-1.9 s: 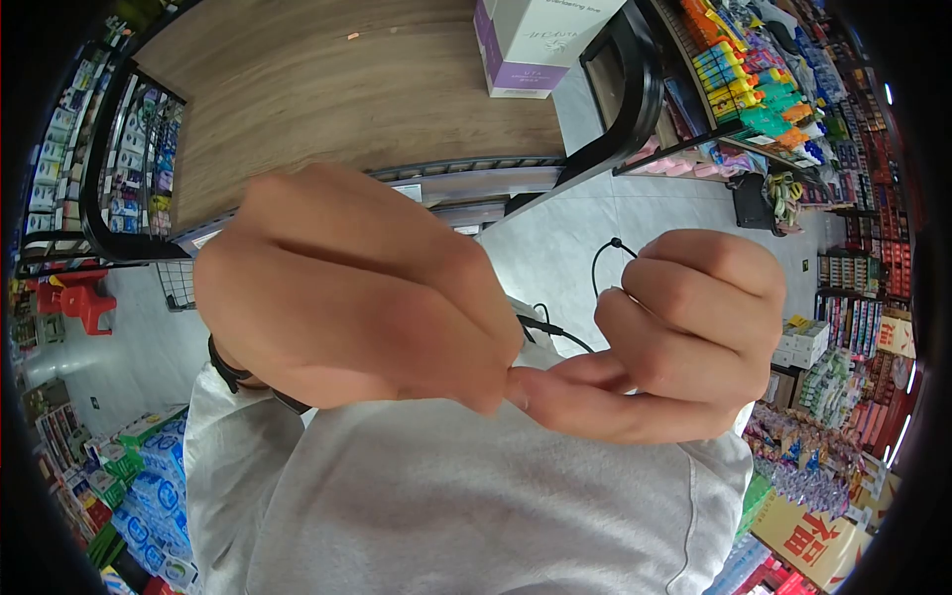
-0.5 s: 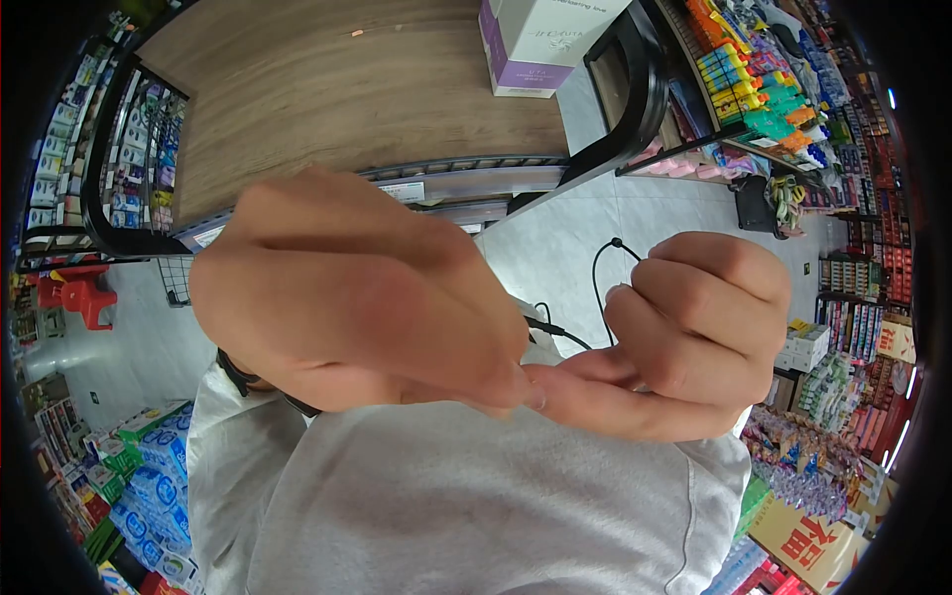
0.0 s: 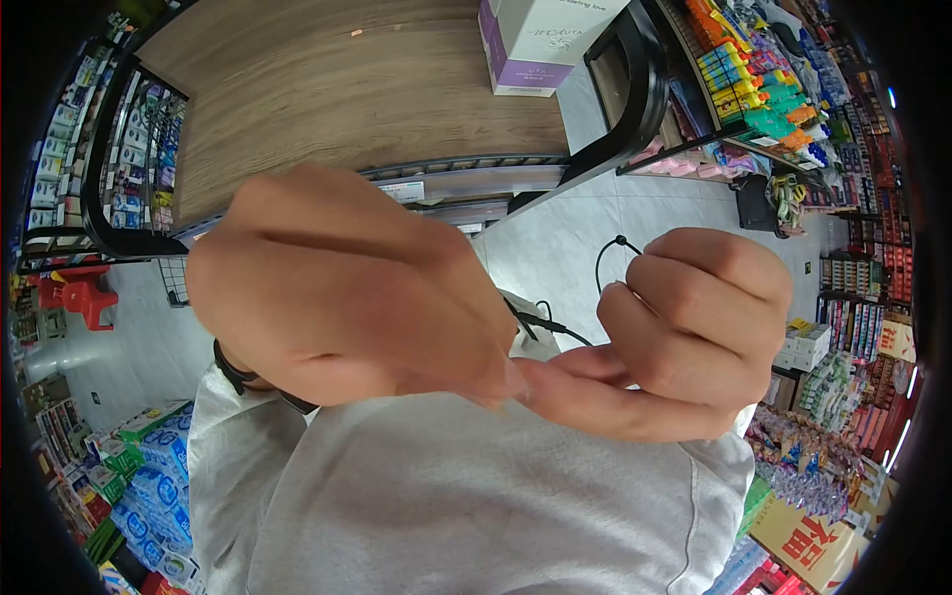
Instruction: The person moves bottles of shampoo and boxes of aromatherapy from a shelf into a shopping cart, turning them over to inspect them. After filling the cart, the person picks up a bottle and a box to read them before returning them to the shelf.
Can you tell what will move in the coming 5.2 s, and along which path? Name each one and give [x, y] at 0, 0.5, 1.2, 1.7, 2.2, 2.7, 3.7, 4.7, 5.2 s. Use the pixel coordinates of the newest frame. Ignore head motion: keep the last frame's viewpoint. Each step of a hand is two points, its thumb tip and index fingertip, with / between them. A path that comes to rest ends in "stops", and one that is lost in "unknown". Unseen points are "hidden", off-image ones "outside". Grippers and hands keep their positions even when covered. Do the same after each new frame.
white and purple aromatherapy box: [544, 42] [544, 42] [560, 18] [447, 43] [129, 312] [128, 487] [129, 237] [203, 226] [191, 239]
left hand: [484, 406]/[489, 372] [478, 406]/[472, 368] [508, 51]/[488, 35] [424, 129]/[406, 76] [183, 377]/[138, 361] [159, 502]/[149, 479] [140, 257]/[139, 242] [212, 246]/[213, 241] [232, 291]/[230, 284]
right hand: [531, 366]/[516, 369] [538, 364]/[509, 357] [542, 85]/[590, 60] [451, 128]/[477, 61] [207, 323]/[165, 266] [161, 468]/[139, 454] [151, 262]/[151, 238] [217, 246]/[239, 228] [254, 317]/[252, 312]

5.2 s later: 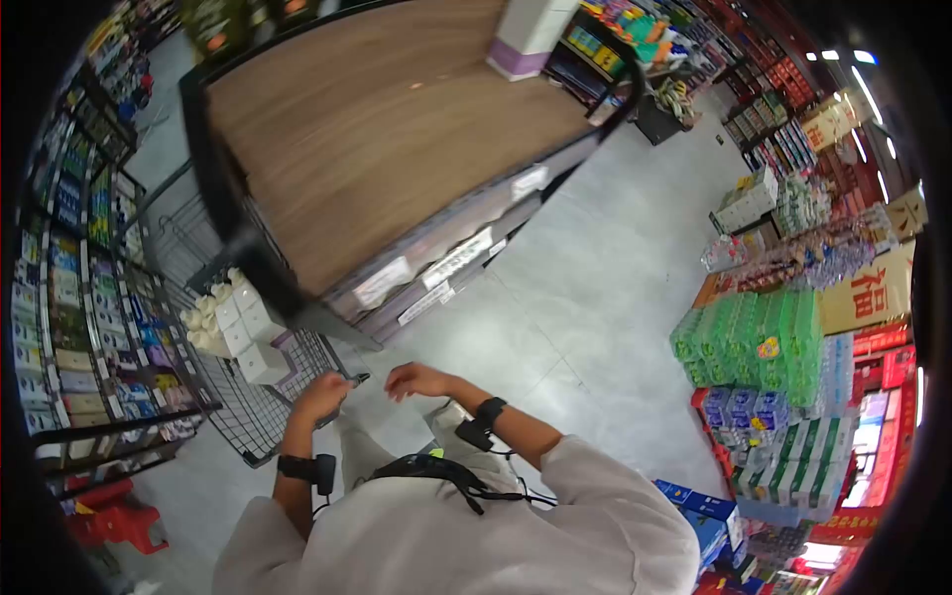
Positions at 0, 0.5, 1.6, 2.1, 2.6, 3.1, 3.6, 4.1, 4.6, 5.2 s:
white and purple aromatherapy box: [530, 33] [530, 33] [511, 36] [469, 195] outside outside [156, 450] [260, 364] [289, 352] [275, 347]
left hand: [348, 388]/[337, 387] [566, 182]/[556, 169] [513, 76]/[482, 58] [509, 267]/[483, 306] outside outside [192, 479]/[154, 464] [263, 388]/[258, 369] [257, 364]/[248, 362] [250, 367]/[254, 370]
right hand: [397, 392]/[390, 390] [581, 177]/[581, 165] [516, 61]/[508, 44] [496, 214]/[427, 207] outside outside [173, 469]/[149, 436] [269, 388]/[268, 348] [291, 374]/[290, 343] [306, 364]/[309, 340]

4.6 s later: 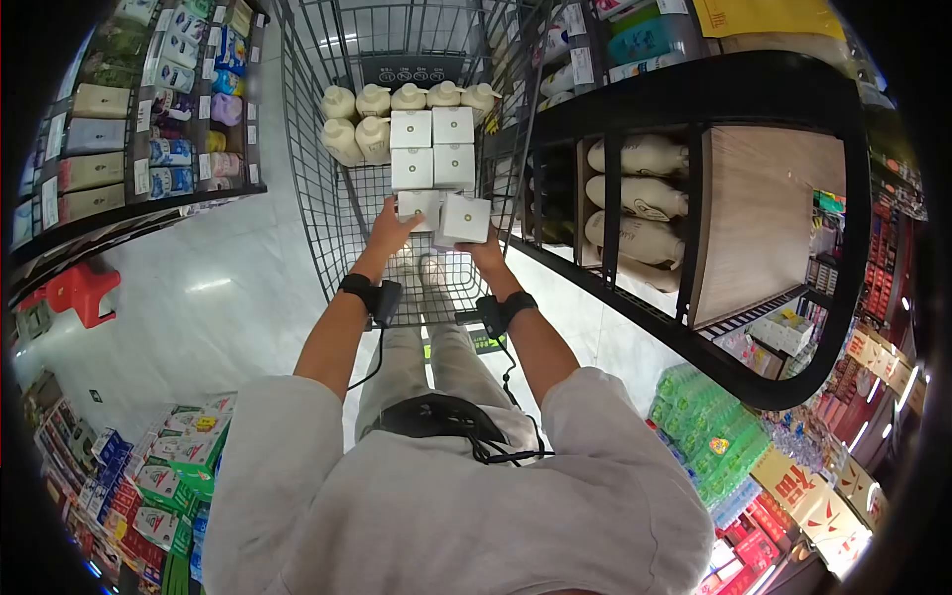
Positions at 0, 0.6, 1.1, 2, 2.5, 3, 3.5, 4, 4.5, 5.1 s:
cream shampoo pump bottle: [759, 335] [759, 335] [759, 335] [759, 335] [765, 313] [763, 318] [761, 323] [708, 420] [609, 515] [530, 521]
left hand: [422, 217]/[397, 199] [407, 213]/[394, 210] [404, 241]/[388, 235] [692, 344]/[690, 321] [722, 301]/[735, 272] [716, 283]/[712, 256] [719, 322]/[718, 298] [673, 428]/[654, 417] [572, 519]/[586, 500] [526, 503]/[493, 503]
right hand: [455, 249]/[469, 212] [446, 226]/[462, 202] [491, 290]/[480, 287] [685, 341]/[679, 334] [733, 266]/[746, 254] [746, 259]/[744, 251] [753, 294]/[741, 284] [714, 379]/[697, 375] [606, 491]/[608, 474] [533, 511]/[510, 495]

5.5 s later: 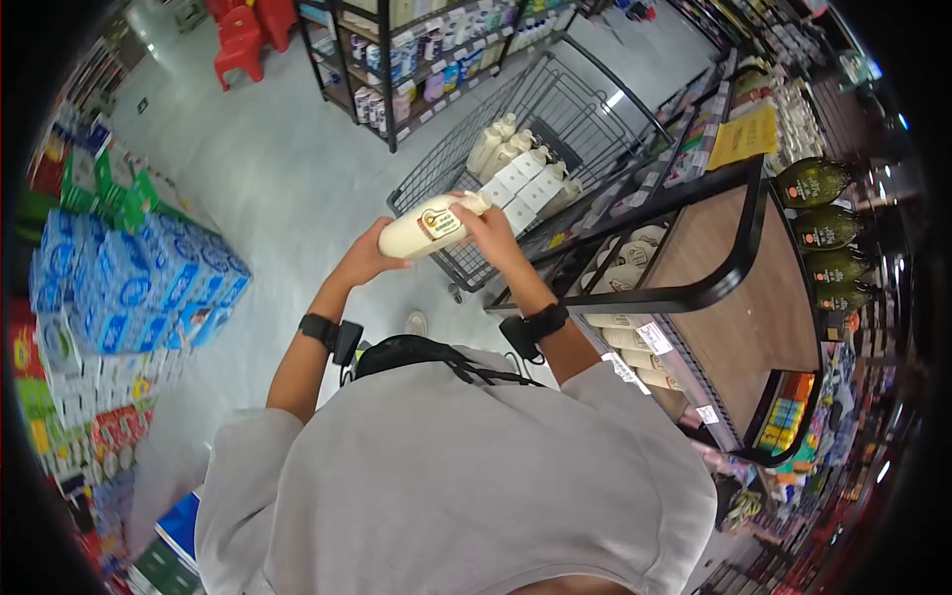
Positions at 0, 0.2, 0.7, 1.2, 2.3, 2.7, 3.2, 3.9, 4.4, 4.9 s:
cream shampoo pump bottle: [430, 226] [458, 178] [469, 157] stops
cream shampoo pump bottle: [625, 338] [625, 338] [625, 338] [625, 338] [625, 338] [625, 338] [638, 362] [635, 401] [462, 347] [436, 247]
left hand: [411, 264]/[402, 231] [443, 205]/[431, 181] [472, 169]/[463, 153] [477, 158]/[469, 154] [570, 420]/[589, 412] [654, 408]/[677, 382] [642, 413]/[643, 408] [555, 413]/[561, 399] [432, 396]/[423, 349] [391, 235]/[415, 260]
right hand: [455, 206]/[448, 200] [471, 160]/[475, 153] [471, 144]/[481, 138] [491, 145]/[499, 135] [582, 442]/[577, 434] [677, 398]/[695, 401] [676, 380]/[684, 376] [674, 433]/[673, 418] [523, 352]/[499, 344] [484, 216]/[478, 206]

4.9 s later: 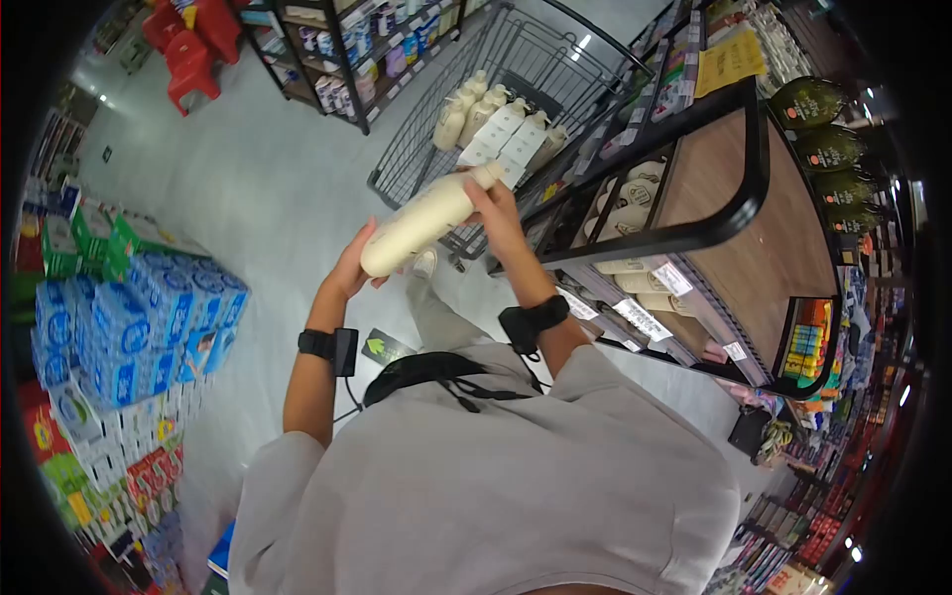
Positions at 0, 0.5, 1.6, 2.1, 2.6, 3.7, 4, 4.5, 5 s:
cream shampoo pump bottle: [425, 220] [450, 132] [469, 131] stops
cream shampoo pump bottle: [643, 283] [643, 283] [643, 283] [643, 283] [643, 283] [622, 296] [618, 290] [522, 305] [485, 232]
left hand: [374, 217]/[405, 238] [442, 169]/[442, 147] [468, 136]/[460, 138] [468, 131]/[467, 136] [518, 281]/[540, 283] [576, 300]/[602, 276] [560, 307]/[583, 283] [508, 274]/[525, 270] [465, 199]/[463, 221]
right hand: [469, 177]/[461, 168] [454, 106]/[461, 110] [473, 117]/[479, 116] [497, 170]/[496, 169] [581, 307]/[587, 306] [648, 303]/[662, 307] [633, 325]/[644, 322] [561, 343]/[556, 336] [540, 221]/[540, 220]

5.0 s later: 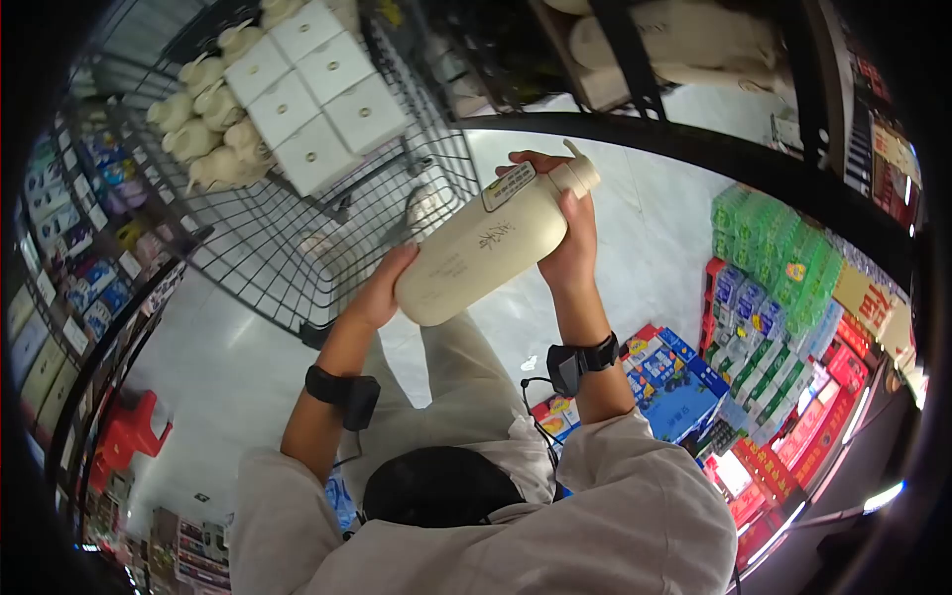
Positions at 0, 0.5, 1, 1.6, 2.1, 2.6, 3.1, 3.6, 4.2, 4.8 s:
cream shampoo pump bottle: [488, 242] [280, 245] [249, 201] [239, 192] stops
cream shampoo pump bottle: [761, 83] [761, 83] [761, 83] [761, 83] [761, 83] [761, 83] [757, 113] [635, 211] [338, 236] [252, 204]
left hand: [404, 240]/[439, 250] [321, 244]/[290, 219] [280, 200]/[252, 203] [337, 219]/[338, 219] [653, 236]/[672, 197] [719, 129]/[685, 62] [705, 127]/[680, 61] [581, 223]/[567, 163] [308, 254]/[337, 249] [256, 202]/[279, 184]
right hand: [570, 192]/[538, 152] [245, 268]/[241, 223] [229, 215]/[223, 191] [356, 231]/[342, 221] [724, 139]/[713, 124] [770, 120]/[758, 101] [804, 185]/[796, 161] [705, 236]/[675, 218] [351, 172]/[358, 163] [235, 222]/[220, 197]

